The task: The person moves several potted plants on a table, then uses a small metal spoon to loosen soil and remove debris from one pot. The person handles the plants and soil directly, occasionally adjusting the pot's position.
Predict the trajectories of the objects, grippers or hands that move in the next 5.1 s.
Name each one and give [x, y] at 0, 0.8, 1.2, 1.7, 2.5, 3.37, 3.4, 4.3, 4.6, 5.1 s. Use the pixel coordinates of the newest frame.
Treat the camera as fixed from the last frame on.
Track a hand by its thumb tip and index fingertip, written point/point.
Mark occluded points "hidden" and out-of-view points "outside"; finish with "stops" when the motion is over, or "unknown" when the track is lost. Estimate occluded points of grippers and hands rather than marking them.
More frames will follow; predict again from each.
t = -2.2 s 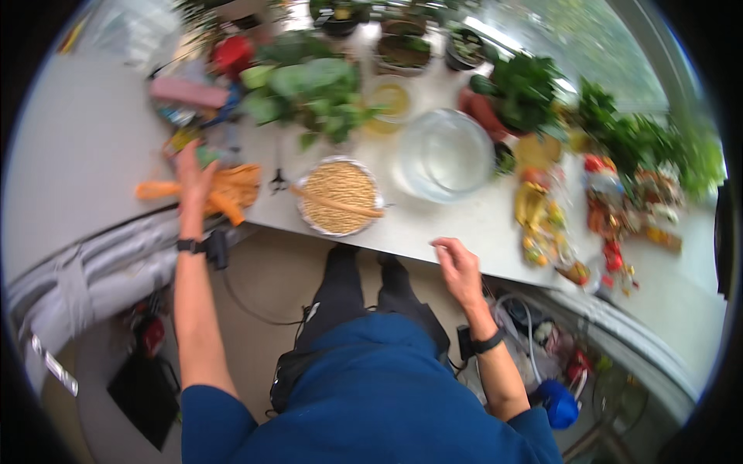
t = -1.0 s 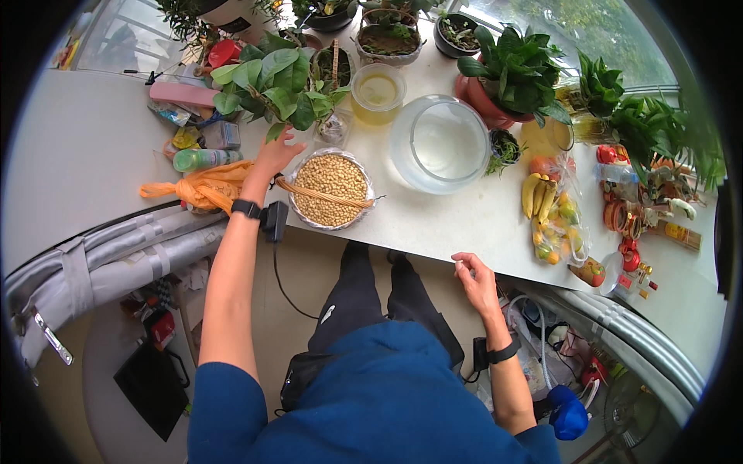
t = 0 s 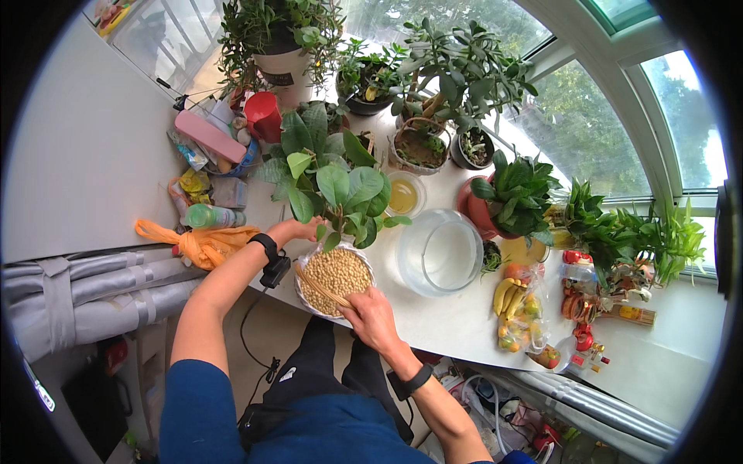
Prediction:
basket of soybeans with handle: [336, 280] [387, 316] [394, 321] [434, 328] [443, 326] stops
potted plant with broad oval light-green leaves: [338, 195] [302, 222] [238, 232] [214, 218] [231, 214] stops
left hand: [318, 236]/[318, 232] [307, 246]/[302, 242] [284, 246]/[277, 243] [270, 240]/[270, 243] [327, 115]/[312, 109] [312, 105]/[312, 100] [311, 103]/[312, 99] [368, 34]/[377, 28] [360, 53]/[370, 49] [345, 60]/[358, 46]
right hand: [341, 309]/[352, 310] [405, 351]/[409, 345] [418, 357]/[420, 348] [462, 359]/[464, 352] [488, 395]/[490, 389] [476, 398]/[471, 393] [476, 398]/[471, 393] [471, 393]/[465, 390] [471, 398]/[465, 394] [473, 398]/[471, 392]

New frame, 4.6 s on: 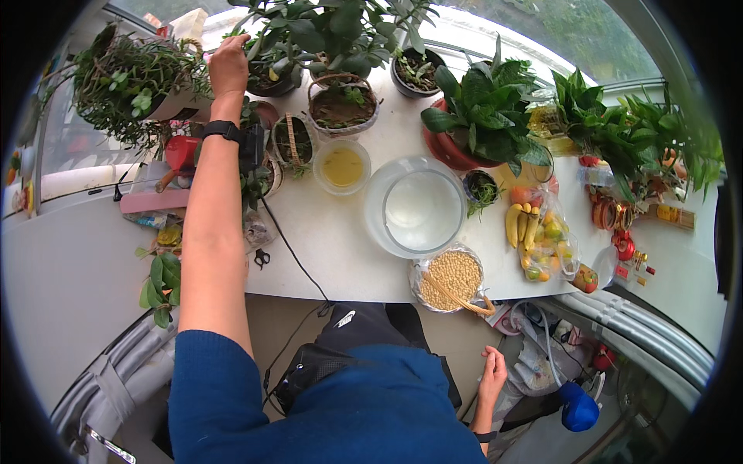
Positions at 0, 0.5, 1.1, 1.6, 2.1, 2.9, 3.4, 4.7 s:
crumpled white tissue: hidden hidden hidden [350, 349] hidden hidden hidden [182, 346]
left hand: [237, 45]/[246, 35] [235, 55]/[241, 35] [444, 340]/[451, 289] [353, 350]/[361, 343] [248, 381]/[262, 388] [250, 389]/[252, 381] [224, 384]/[235, 377] [183, 334]/[187, 332]
right hand: [492, 353]/[487, 348] [488, 359]/[486, 351] [479, 354]/[487, 328] [497, 302]/[516, 272] [484, 151]/[511, 127] [483, 196]/[503, 165] [511, 287]/[511, 270] [210, 166]/[204, 160]

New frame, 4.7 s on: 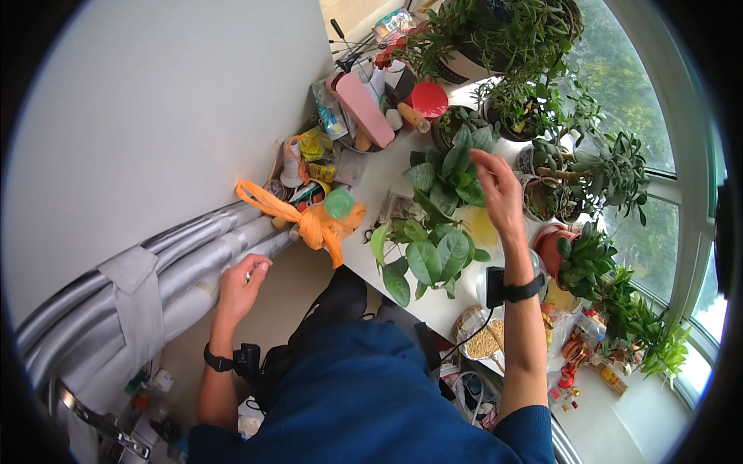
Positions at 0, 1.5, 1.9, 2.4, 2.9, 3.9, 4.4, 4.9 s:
small metal spoon: hidden hidden hidden hidden [532, 109] [551, 133] [575, 215] [586, 251]
crumpled white tissue: [248, 276] [254, 285] [248, 283] [238, 293] [236, 322] [240, 321] [256, 322] [272, 356]
left hand: [264, 265]/[265, 264] [268, 275]/[270, 277] [262, 276]/[264, 278] [254, 285]/[255, 285] [248, 312]/[250, 313] [252, 312]/[253, 313] [271, 314]/[271, 313] [283, 350]/[282, 348]
right hand: [480, 166]/[474, 153] [468, 187]/[468, 178] [462, 185]/[464, 176] [501, 135]/[503, 127] [532, 104]/[531, 108] [541, 129]/[540, 128] [586, 233]/[583, 222] [587, 253]/[590, 249]

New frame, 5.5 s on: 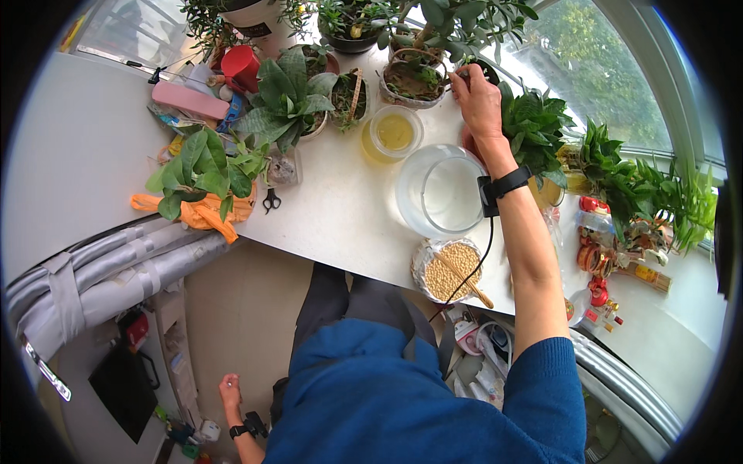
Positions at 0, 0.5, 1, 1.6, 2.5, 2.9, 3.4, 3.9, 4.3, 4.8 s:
small metal spoon: [448, 80] [447, 76] [445, 76] [434, 65] [413, 55] [413, 56] [417, 65] [456, 88] [446, 90] [446, 87]
crumpled white tissue: [229, 385] [229, 378] [234, 379] [236, 380] [238, 379] [235, 378] [233, 376] [237, 374] stops
right hand: [453, 75]/[460, 75] [450, 70]/[459, 70] [447, 71]/[456, 69] [431, 66]/[441, 66] [414, 50]/[426, 50] [411, 52]/[425, 53] [414, 59]/[429, 60] [474, 86]/[479, 82] [452, 91]/[458, 85] [453, 86]/[461, 82]

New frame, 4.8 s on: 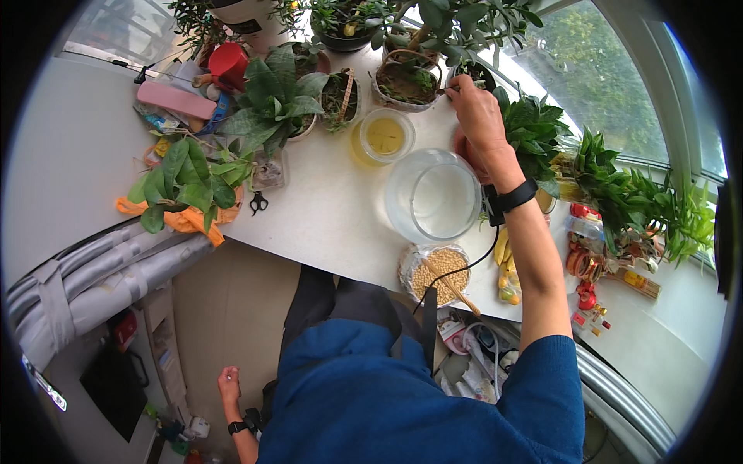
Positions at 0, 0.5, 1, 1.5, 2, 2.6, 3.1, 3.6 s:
small metal spoon: [440, 92] [443, 85] [442, 89] [444, 89] [444, 89] [435, 80] [398, 63] [399, 62]
right hand: [447, 90]/[456, 87] [452, 84]/[461, 81] [451, 87]/[458, 82] [452, 86]/[459, 82] [453, 88]/[460, 83] [444, 84]/[447, 78] [401, 65]/[409, 59] [407, 62]/[414, 56]

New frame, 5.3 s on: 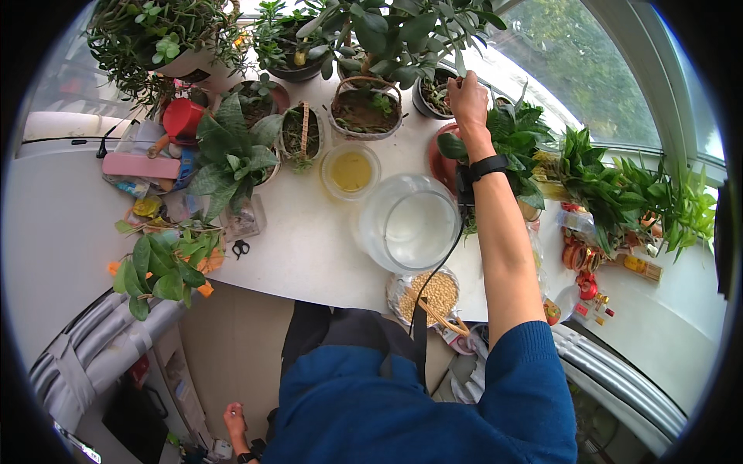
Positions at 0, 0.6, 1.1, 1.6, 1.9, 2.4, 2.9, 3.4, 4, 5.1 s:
basket of soybeans with handle: [425, 297] [425, 297] [425, 297] [425, 297] [426, 298] [431, 294] [474, 294] stops
small metal spoon: [448, 90] [444, 96] [447, 93] [419, 116] [403, 130] [403, 130] [403, 130] [403, 130] [417, 121] [411, 123]
crumpled white tissue: [233, 414] [232, 411] [229, 411] [208, 387] [214, 364] [235, 350] [286, 288] [355, 290] [469, 315] [486, 305]
left hand: [237, 403]/[241, 405] [236, 400]/[239, 402] [233, 399]/[235, 402] [211, 389]/[209, 380] [219, 365]/[222, 359] [243, 349]/[242, 342] [286, 287]/[296, 274] [349, 293]/[354, 283] [424, 147]/[421, 134] [403, 137]/[402, 138]
right hand: [445, 81]/[457, 83] [446, 92]/[457, 92] [451, 92]/[462, 90] [470, 120]/[481, 107] [452, 315]/[453, 308] [464, 316]/[462, 311] [505, 306]/[503, 303] [425, 314]/[434, 284] [465, 306]/[458, 296] [485, 294]/[477, 286]

